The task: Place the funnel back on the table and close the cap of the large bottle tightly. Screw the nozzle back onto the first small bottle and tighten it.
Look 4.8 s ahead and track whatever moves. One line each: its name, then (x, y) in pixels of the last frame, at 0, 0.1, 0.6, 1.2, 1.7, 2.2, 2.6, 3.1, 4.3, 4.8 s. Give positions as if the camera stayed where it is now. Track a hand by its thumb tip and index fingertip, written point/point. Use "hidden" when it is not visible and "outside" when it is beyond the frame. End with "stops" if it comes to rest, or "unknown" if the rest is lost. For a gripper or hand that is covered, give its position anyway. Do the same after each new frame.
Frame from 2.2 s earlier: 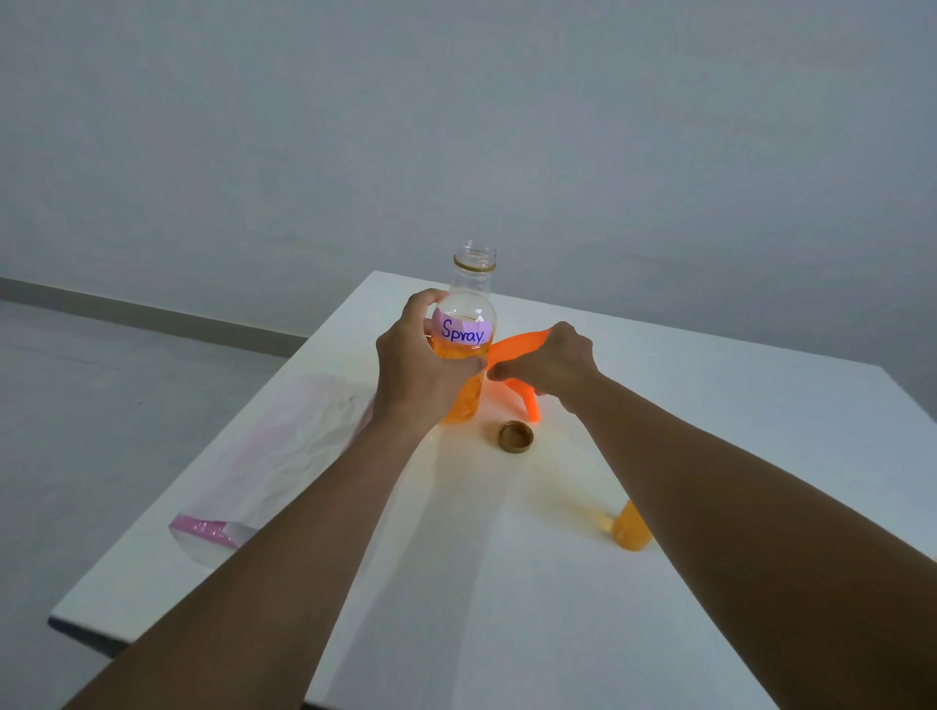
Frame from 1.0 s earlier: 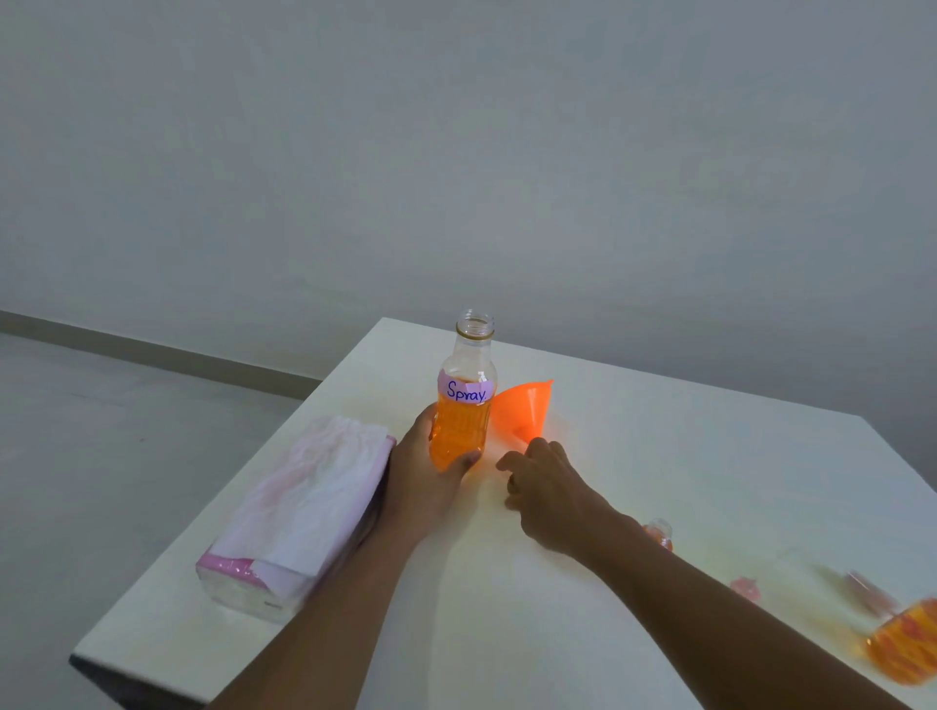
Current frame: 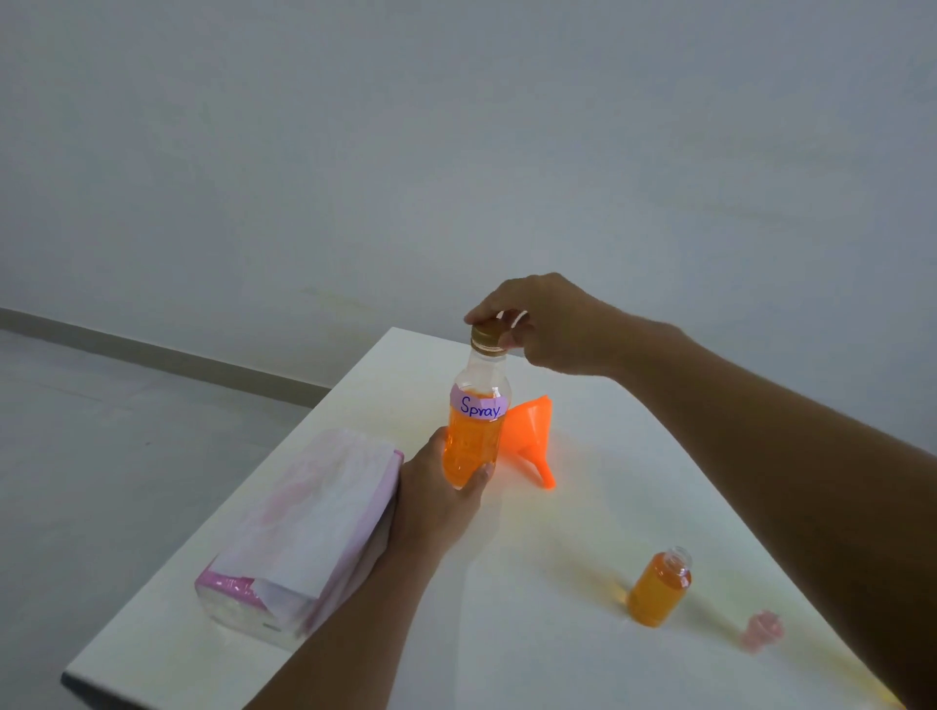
small plain bottle of orange liquid: (659, 589) (659, 589) (659, 589) (659, 589) (659, 589) (659, 589) (659, 589) (672, 603) (690, 604) (689, 607)
pink spray nozzle: (763, 629) (763, 629) (763, 629) (763, 629) (763, 629) (763, 629) (765, 602) (767, 567) (746, 542) (728, 572)
clear nozzle cover: hidden hidden hidden hidden hidden hidden hidden hidden (786, 540) (765, 565)
left hand: (494, 457)/(462, 434) (494, 457)/(461, 432) (496, 456)/(462, 430) (498, 458)/(461, 432) (502, 465)/(461, 436) (575, 574)/(569, 525) (724, 627)/(666, 540) (733, 632)/(668, 559) (749, 638)/(703, 570) (744, 642)/(697, 569)
right hand: (525, 335)/(472, 315) (532, 330)/(471, 318) (486, 343)/(498, 340) (486, 342)/(491, 348) (476, 326)/(508, 346) (742, 484)/(686, 474) (782, 620)/(783, 597) (796, 585)/(795, 570) (753, 566)/(742, 550) (762, 594)/(745, 530)

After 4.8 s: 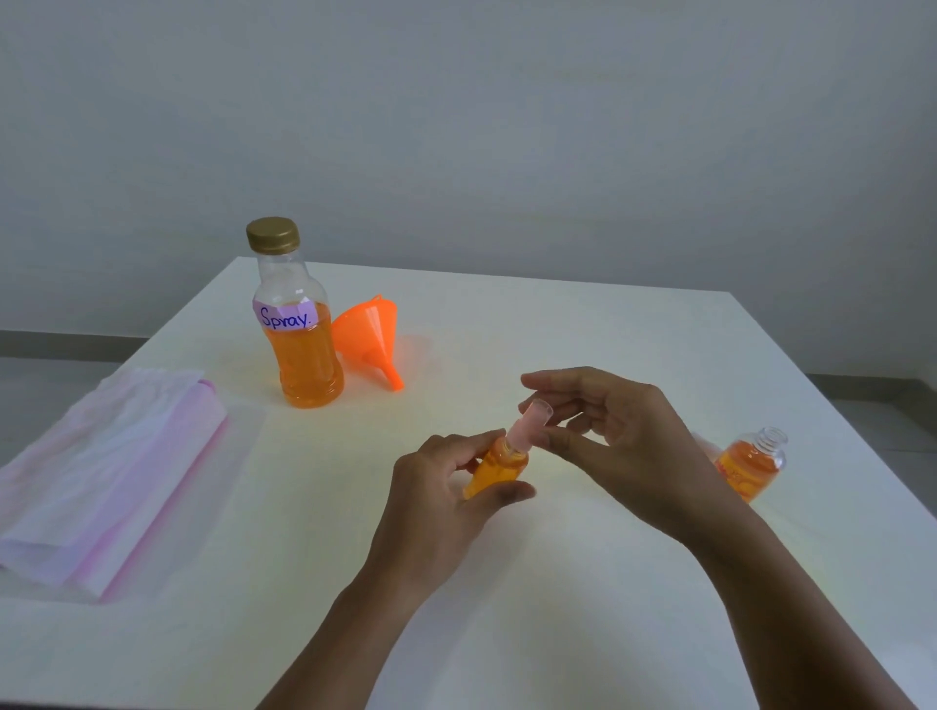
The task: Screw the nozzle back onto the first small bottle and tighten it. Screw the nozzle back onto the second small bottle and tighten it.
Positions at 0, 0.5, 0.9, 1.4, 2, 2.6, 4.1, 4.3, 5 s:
small plain bottle of orange liquid: (498, 467) (504, 469) (499, 470) (500, 468) (501, 468) (513, 455) (521, 462) stops
pink spray nozzle: (527, 427) (549, 430) (534, 438) (540, 436) (543, 437) (548, 419) (527, 421) stops
small printed bottle of orange liquid: (750, 466) (750, 466) (750, 466) (750, 466) (750, 466) (750, 466) (750, 480) (740, 480) (673, 499)
pale pink spray nozzle: (707, 447) (707, 447) (707, 447) (707, 447) (707, 447) (707, 447) hidden (781, 456) outside
clear nozzle cover: (539, 411) (563, 419) (545, 424) (556, 424) (557, 425) (559, 401) (529, 407) stops
left hand: (533, 485)/(508, 432) (540, 482)/(522, 448) (535, 481)/(519, 446) (538, 480)/(522, 444) (542, 480)/(523, 444) (537, 467)/(532, 439) (771, 519)/(722, 450) (747, 516)/(715, 464) (686, 529)/(668, 474)
right hand: (532, 438)/(525, 384) (530, 445)/(538, 405) (543, 434)/(538, 396) (533, 455)/(527, 401) (525, 446)/(533, 446) (545, 427)/(537, 436) (776, 452)/(757, 441) (715, 451)/(719, 446) (933, 385)/(881, 351)

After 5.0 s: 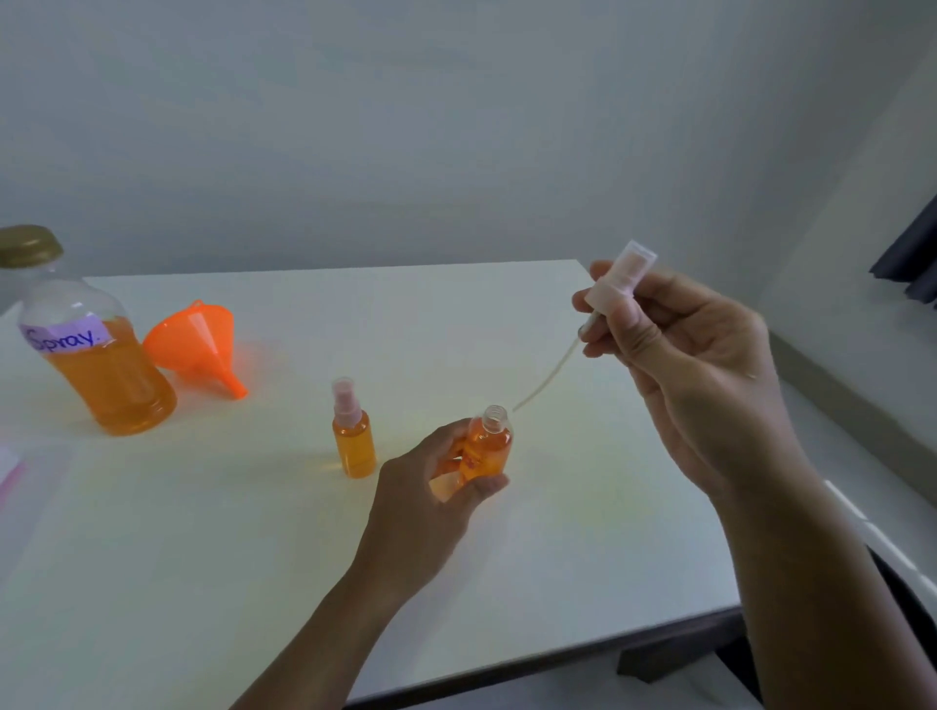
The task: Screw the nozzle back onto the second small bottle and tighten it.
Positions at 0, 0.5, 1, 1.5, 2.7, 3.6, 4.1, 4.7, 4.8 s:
small printed bottle of orange liquid: (485, 449) (478, 440) (483, 453) (490, 451) (513, 443) (488, 424) (485, 430) (492, 448) (494, 447)
pale pink spray nozzle: (618, 283) (519, 358) (513, 389) (523, 389) (538, 388) (519, 373) (517, 391) (488, 383) (485, 381)
clear nozzle cover: (634, 261) (525, 340) (521, 373) (531, 373) (545, 371) (528, 355) (529, 371) (566, 365) (559, 384)
left hand: (503, 475)/(484, 428) (501, 466)/(482, 416) (504, 467)/(486, 415) (512, 464)/(494, 411) (532, 456)/(518, 418) (529, 446)/(507, 403) (520, 455)/(501, 404) (520, 461)/(468, 361) (523, 458)/(462, 349)
right hand: (619, 312)/(594, 289) (517, 384)/(507, 363) (513, 403)/(501, 382) (521, 408)/(514, 362) (531, 390)/(519, 363) (525, 370)/(510, 356) (519, 368)/(516, 365) (571, 364)/(558, 349) (564, 379)/(556, 364)

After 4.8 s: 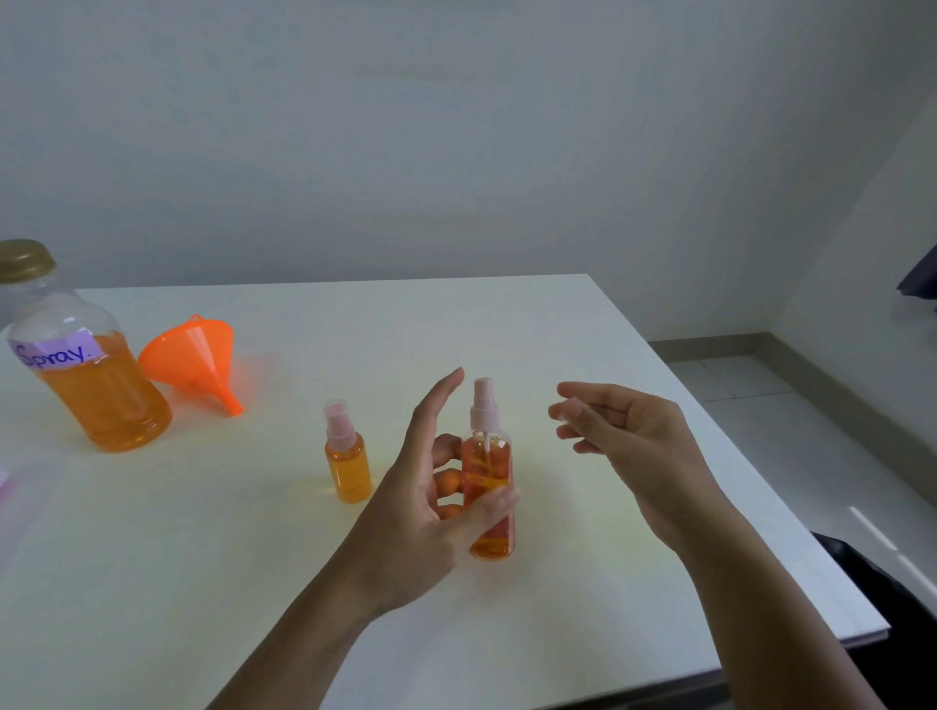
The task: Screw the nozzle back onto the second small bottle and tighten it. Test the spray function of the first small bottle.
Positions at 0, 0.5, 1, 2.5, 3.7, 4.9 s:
small plain bottle of orange liquid: (348, 468) (348, 468) (348, 468) (348, 468) (340, 475) (414, 460)
pink spray nozzle: (338, 425) (338, 425) (338, 425) (338, 425) (331, 429) (447, 432)
small printed bottle of orange liquid: (488, 490) (466, 475) (473, 426) (471, 484) (20, 468) (38, 477)
pale pink spray nozzle: (485, 407) (462, 417) (477, 385) (505, 443) (1, 415) outside
clear nozzle cover: (565, 408) (598, 435) (629, 421) (521, 428) outside outside
clear nozzle cover: (335, 410) (335, 410) (335, 410) (335, 410) (337, 410) (472, 408)
left hand: (523, 492)/(461, 372) (496, 460)/(474, 382) (492, 401)/(476, 362) (536, 503)/(495, 445) (87, 451)/outside (424, 478)/(428, 433)
right hand: (571, 404)/(563, 387) (601, 423)/(597, 406) (625, 417)/(619, 395) (524, 430)/(518, 399) (314, 436)/(329, 414) (460, 410)/(442, 436)

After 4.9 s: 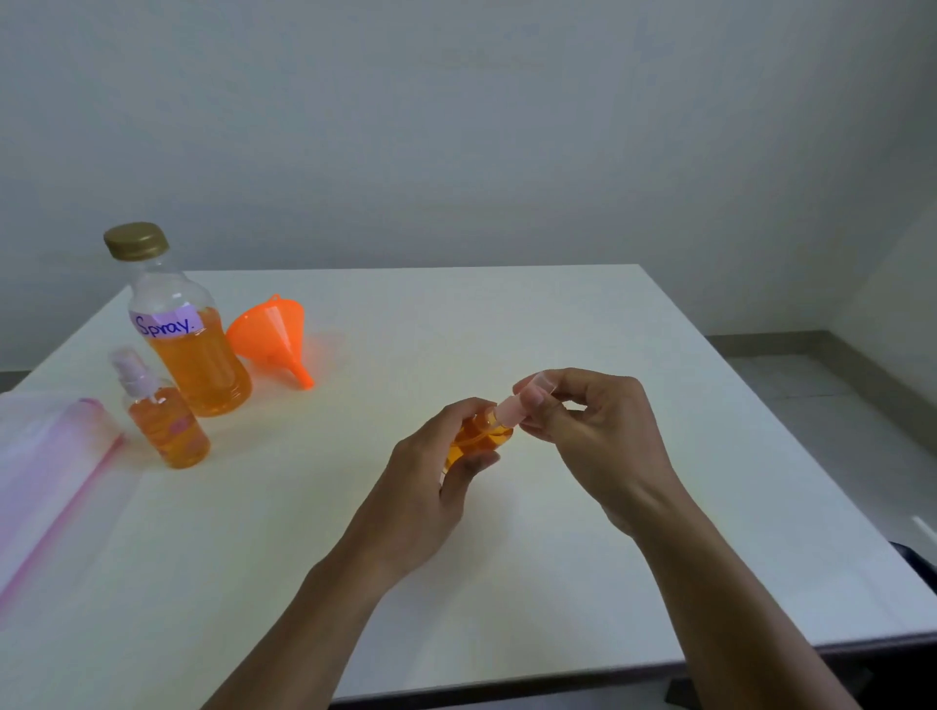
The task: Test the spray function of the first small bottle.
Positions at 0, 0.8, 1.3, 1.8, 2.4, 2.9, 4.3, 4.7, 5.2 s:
small plain bottle of orange liquid: (477, 435) (478, 475) (449, 422) (434, 439) (433, 412) hidden (426, 473) (402, 464) (369, 450)
pink spray nozzle: (514, 408) (466, 410) (448, 375) (436, 384) (442, 371) (446, 368) (447, 421) (429, 423) (367, 388)
clear nozzle cover: (539, 386) (586, 390) (590, 392) (593, 393) (593, 391) (599, 389) (499, 381) (443, 405) (365, 369)
left hand: (491, 450)/(494, 409) (500, 465)/(472, 369) (462, 402)/(461, 344) (458, 405)/(440, 373) (454, 387)/(461, 349) (453, 376)/(464, 346) (462, 436)/(457, 426) (445, 447)/(419, 401) (380, 416)/(356, 381)
right hand: (526, 388)/(511, 410) (574, 394)/(568, 376) (578, 396)/(575, 379) (581, 396)/(577, 381) (580, 395)/(577, 378) (587, 394)/(584, 376) (494, 394)/(500, 364) (454, 406)/(441, 388) (464, 409)/(451, 345)

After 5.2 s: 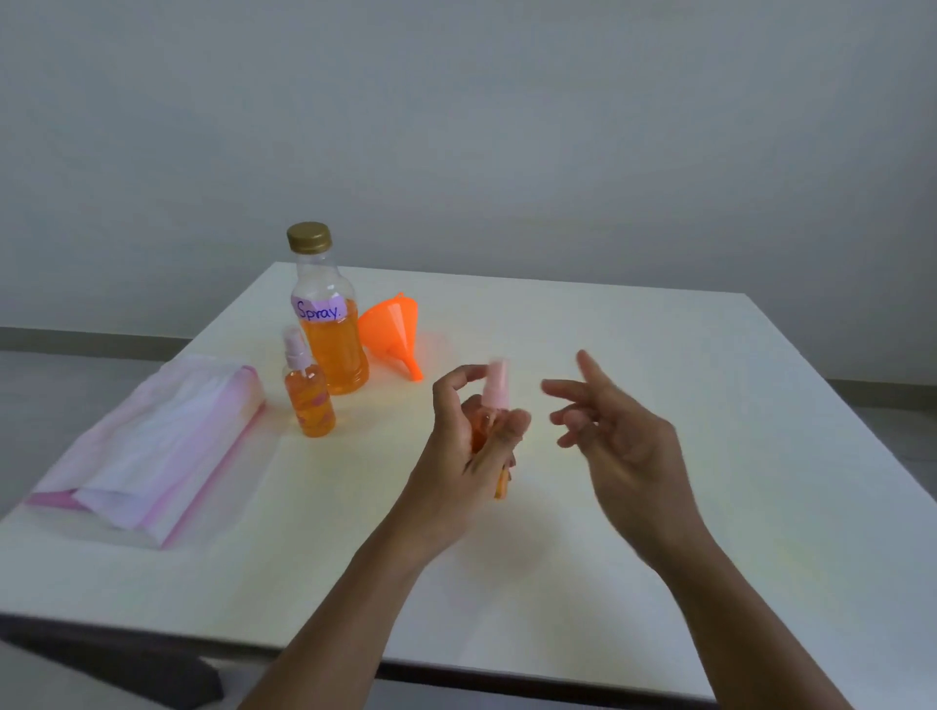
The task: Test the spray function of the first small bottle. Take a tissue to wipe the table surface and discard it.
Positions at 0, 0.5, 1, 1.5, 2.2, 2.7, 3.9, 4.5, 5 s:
small plain bottle of orange liquid: (490, 444) (304, 440) stops
pink spray nozzle: (496, 386) (298, 401) (285, 402) stops
clear nozzle cover: (498, 369) (296, 386) (280, 390) stops
white tissue: (152, 432) (152, 432) (152, 432) (152, 432) (153, 424) (316, 440) (678, 438) (690, 433) (521, 398)
left hand: (513, 414)/(484, 379) (332, 430)/(312, 421) (319, 435)/(266, 395) (133, 504)/(105, 461) (86, 451)/(76, 425) (209, 418)/(243, 408) (448, 468)/(442, 435) (450, 466)/(440, 431) (449, 468)/(444, 421)
right hand: (582, 418)/(578, 355) (597, 460)/(574, 429) (515, 506)/(484, 482) (193, 488)/(147, 477) (137, 423)/(118, 413) (284, 471)/(298, 466) (621, 415)/(597, 387) (676, 457)/(641, 430) (503, 426)/(476, 410)

